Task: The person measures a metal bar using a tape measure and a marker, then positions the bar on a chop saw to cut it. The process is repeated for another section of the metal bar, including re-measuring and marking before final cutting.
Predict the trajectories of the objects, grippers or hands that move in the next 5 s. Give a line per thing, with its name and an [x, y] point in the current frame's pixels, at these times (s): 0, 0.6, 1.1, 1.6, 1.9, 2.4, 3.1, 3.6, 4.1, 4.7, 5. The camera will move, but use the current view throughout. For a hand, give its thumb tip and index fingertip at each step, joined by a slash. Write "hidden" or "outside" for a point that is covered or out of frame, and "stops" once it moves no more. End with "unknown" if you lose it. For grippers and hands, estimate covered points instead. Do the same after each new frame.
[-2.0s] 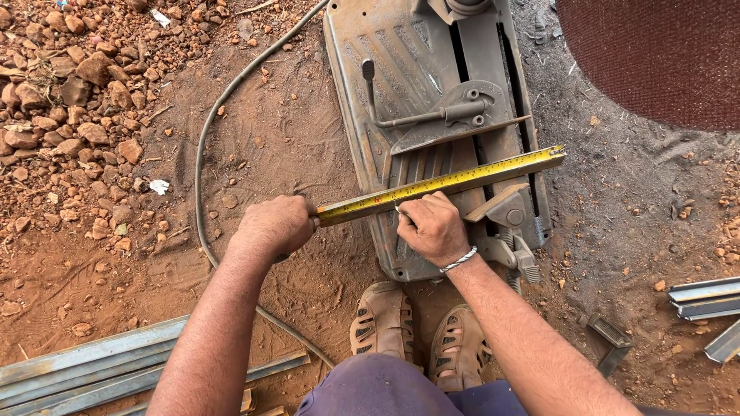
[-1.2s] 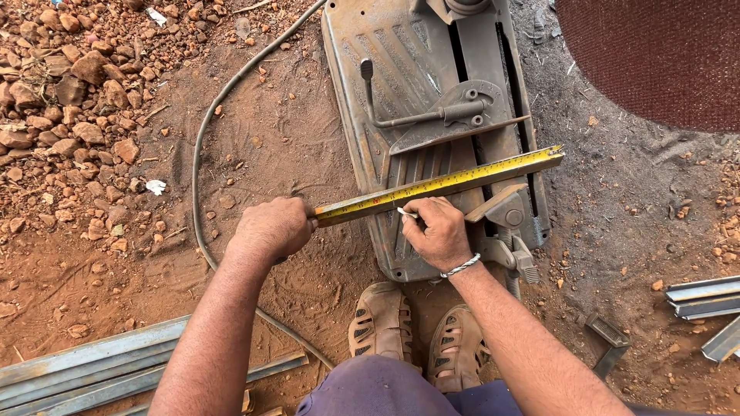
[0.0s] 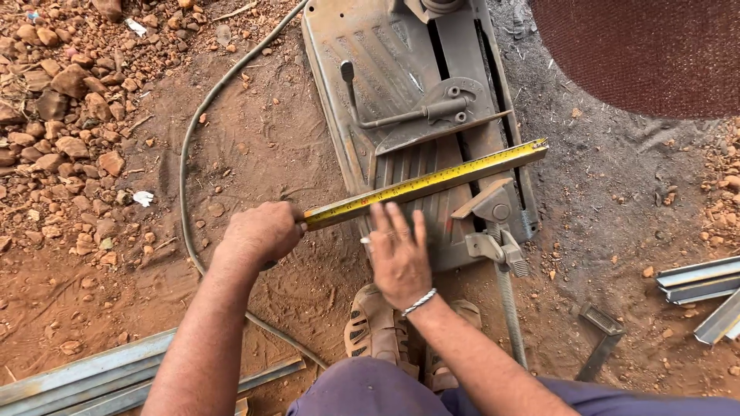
blue tape measure with yellow blade: [312, 217] [312, 216] [312, 217] [314, 215] [313, 215] [312, 216] [313, 216] [313, 216] [310, 217] [301, 291] [309, 300]
white chalk marker: [365, 240] [400, 208] [400, 204] [398, 204] [397, 203] [396, 203] [396, 205] [396, 204] [402, 215] [408, 235] [403, 238]
left hand: [303, 225]/[301, 230] [302, 226]/[299, 232] [304, 225]/[300, 230] [305, 224]/[303, 227] [305, 225]/[301, 228] [305, 225]/[301, 229] [305, 225]/[301, 228] [305, 224]/[300, 229] [306, 224]/[299, 229] [322, 296]/[307, 291] [335, 302]/[314, 288]
right hand: [373, 237]/[377, 233] [399, 212]/[401, 203] [401, 207]/[401, 202] [400, 206]/[401, 202] [400, 206]/[401, 204] [400, 205]/[400, 202] [401, 206]/[400, 204] [401, 206]/[400, 203] [404, 217]/[404, 213] [403, 257]/[402, 241] [398, 265]/[401, 251]

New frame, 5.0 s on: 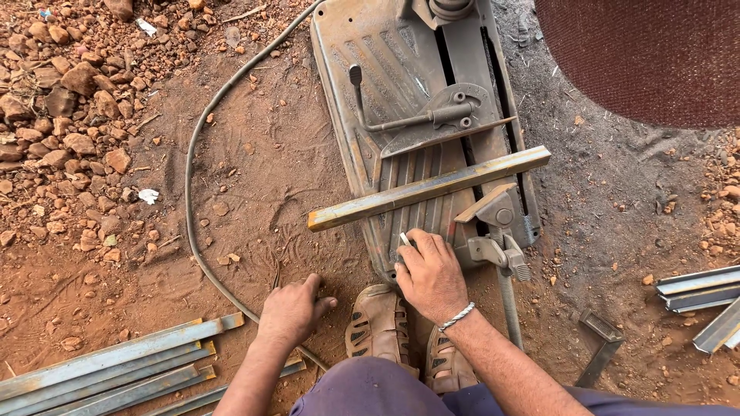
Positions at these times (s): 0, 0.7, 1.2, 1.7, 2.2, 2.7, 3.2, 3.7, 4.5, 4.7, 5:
rusty steel angle bar: [429, 188] [422, 188] [395, 197] [489, 227] [510, 263] [468, 293] [452, 307] [466, 290] [725, 292] [650, 257] [494, 225]
blue tape measure with yellow blade: [310, 298] [309, 312] [308, 322] stops
left hand: [336, 301]/[315, 287] [321, 265]/[307, 240] [314, 234]/[301, 208] [532, 231]/[531, 136] [440, 321]/[435, 288] [446, 359]/[442, 329] [441, 354]/[437, 329] [453, 343]/[451, 314] [494, 325]/[494, 272] [469, 296]/[459, 264] [399, 275]/[389, 250]
right hand: [399, 265]/[403, 251] [450, 186]/[447, 173] [447, 190]/[440, 169] [453, 298]/[457, 271] [475, 310]/[479, 288] [447, 325]/[451, 310] [431, 349]/[439, 337] [449, 349]/[448, 315] [587, 305]/[591, 284] [558, 279]/[544, 263] [478, 358]/[478, 338]

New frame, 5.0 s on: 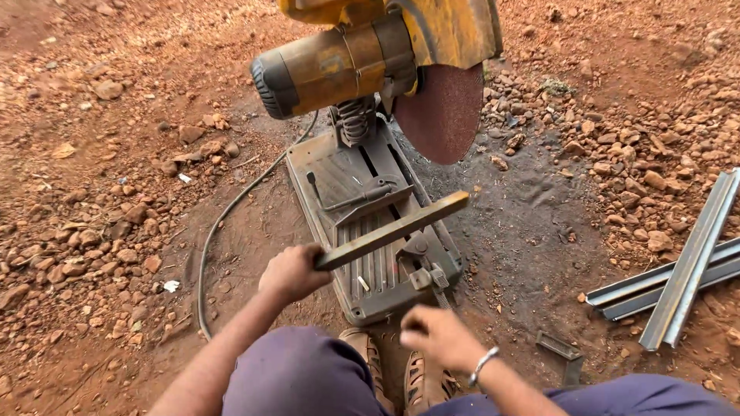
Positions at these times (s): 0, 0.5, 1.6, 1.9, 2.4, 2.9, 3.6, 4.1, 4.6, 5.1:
rusty steel angle bar: [391, 232] [367, 225] [333, 232] [320, 260] [342, 229] stops
blue tape measure with yellow blade: [275, 345] [275, 345] [275, 345] [275, 345] [275, 345] [275, 345] [284, 338] [291, 309] [291, 285] [244, 266]
white chalk marker: [363, 283] [363, 283] [363, 283] [363, 283] [363, 283] [363, 283] [351, 274] [337, 307] hidden hidden
left hand: [329, 274]/[323, 261] [315, 261]/[309, 249] [330, 327]/[328, 316] [199, 268]/[223, 255] [266, 260]/[277, 258] [259, 301]/[266, 299] [302, 357]/[282, 323] [289, 311]/[300, 293] [297, 299]/[299, 275] [261, 277]/[253, 260]
right hand: [402, 338]/[404, 326] [375, 400]/[369, 386] [321, 305]/[332, 288] [349, 273]/[355, 257] [355, 229]/[353, 220] [322, 251]/[335, 235] [340, 277]/[344, 266] [328, 287]/[324, 290] [325, 283]/[327, 283] [443, 190]/[442, 193]

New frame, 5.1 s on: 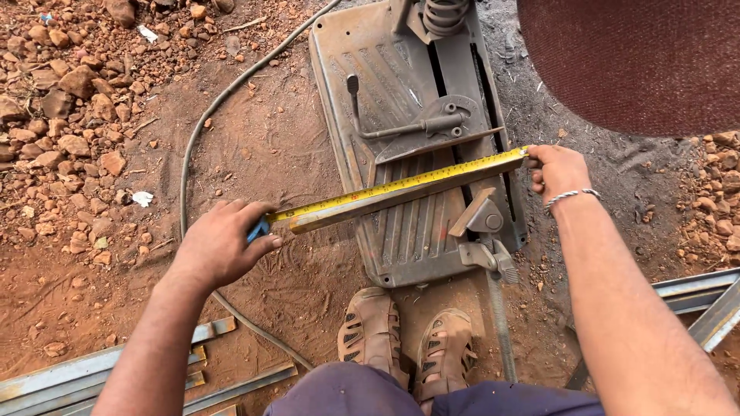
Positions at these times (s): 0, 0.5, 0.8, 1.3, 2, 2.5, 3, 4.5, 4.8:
blue tape measure with yellow blade: [259, 228] [270, 233] [283, 224] [293, 216] [300, 218] stops
white chalk marker: hidden hidden hidden hidden [453, 209] [378, 214] [371, 204] stops
left hand: [281, 242]/[268, 211] [281, 243]/[272, 225] [296, 234]/[281, 224] [298, 226]/[286, 230] stops
right hand: [533, 147]/[529, 151] [519, 151]/[522, 157] [517, 150]/[520, 154] [519, 149]/[520, 153] [448, 215]/[448, 195] [379, 220]/[382, 206] [376, 210]/[374, 199] stops

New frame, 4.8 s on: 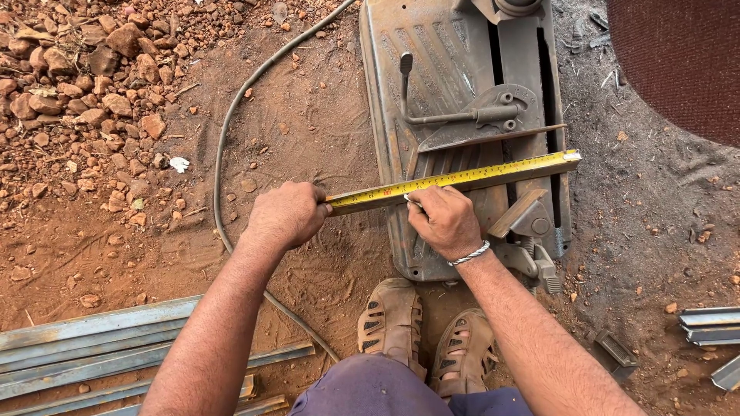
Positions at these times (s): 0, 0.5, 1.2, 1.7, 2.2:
rusty steel angle bar: [454, 185] [454, 185] [454, 185] [454, 185] [426, 180]
blue tape measure with yellow blade: [334, 202] [334, 202] [330, 208] [310, 278] [286, 302]
white chalk marker: [410, 201] [410, 200] [409, 213] [434, 248] [434, 248]
left hand: [329, 211]/[319, 210] [328, 210]/[320, 210] [328, 211]/[317, 214] [341, 291]/[320, 264] [357, 270]/[345, 239]
right hand: [413, 204]/[414, 200] [413, 204]/[414, 199] [415, 218]/[416, 213] [438, 224]/[437, 204] [423, 190]/[427, 173]

